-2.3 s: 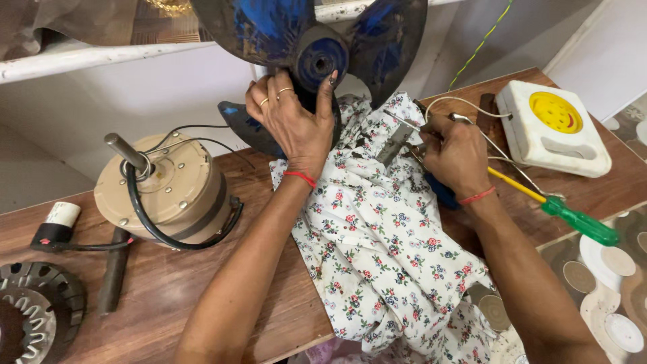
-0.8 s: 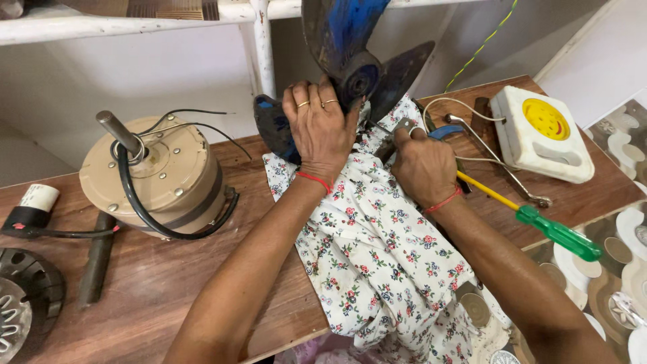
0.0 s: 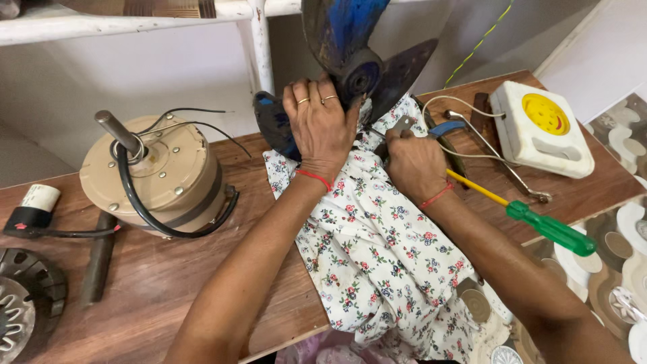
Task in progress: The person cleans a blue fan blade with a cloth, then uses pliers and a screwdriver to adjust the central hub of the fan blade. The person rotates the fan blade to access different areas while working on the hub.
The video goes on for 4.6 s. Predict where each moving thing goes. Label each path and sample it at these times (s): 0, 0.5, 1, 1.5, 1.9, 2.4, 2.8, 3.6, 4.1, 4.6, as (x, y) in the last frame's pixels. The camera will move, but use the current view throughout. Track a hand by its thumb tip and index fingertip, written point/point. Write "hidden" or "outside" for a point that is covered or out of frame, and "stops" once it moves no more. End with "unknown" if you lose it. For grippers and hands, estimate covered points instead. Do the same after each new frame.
blue three-bladed fan blade: (358, 77) (344, 63) (332, 38) (345, 49) (340, 49) (327, 36) (321, 62) (329, 51) (336, 57) (336, 64)
screwdriver with green handle and yellow shaft: (483, 190) (489, 181) (494, 164) (492, 173) (489, 207) (503, 186) (496, 185) (500, 176) (503, 162) (489, 149)
left hand: (359, 99)/(325, 77) (351, 82)/(314, 84) (339, 51)/(325, 76) (356, 73)/(324, 85) (353, 68)/(321, 84) (327, 63)/(334, 85) (362, 128)/(334, 128) (345, 72)/outside (349, 70)/outside (348, 76)/outside
right hand: (399, 151)/(396, 143) (413, 135)/(415, 130) (425, 120)/(429, 118) (415, 104)/(408, 85) (398, 159)/(389, 146) (424, 123)/(421, 113) (425, 119)/(423, 107) (442, 110)/(441, 98) (411, 132)/(399, 113) (378, 140)/(373, 119)

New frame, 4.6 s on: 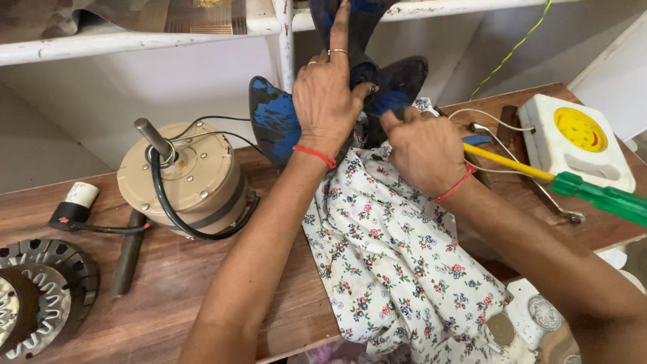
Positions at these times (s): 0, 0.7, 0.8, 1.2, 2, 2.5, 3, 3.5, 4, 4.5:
blue three-bladed fan blade: (360, 77) (364, 77) (363, 79) (359, 73) (358, 74) (360, 74) (365, 53) (381, 52) (383, 61) (393, 67)
screwdriver with green handle and yellow shaft: (511, 164) (498, 192) (497, 187) (493, 191) (505, 202) (514, 199) (517, 193) (520, 186) (521, 187) (509, 195)
left hand: (371, 88)/(339, 3) (374, 91)/(341, 8) (373, 90)/(340, 8) (370, 87)/(338, 6) (368, 88)/(340, 6) (370, 87)/(341, 9) (367, 55)/outside (385, 57)/(344, 6) (376, 65)/(340, 29) (373, 109)/(336, 53)
right hand: (397, 151)/(393, 131) (399, 178)/(393, 163) (413, 164)/(404, 151) (410, 171)/(398, 153) (426, 162)/(422, 154) (426, 165)/(422, 150) (431, 154)/(426, 146) (435, 150)/(433, 141) (446, 135)/(451, 133) (438, 148)/(434, 139)

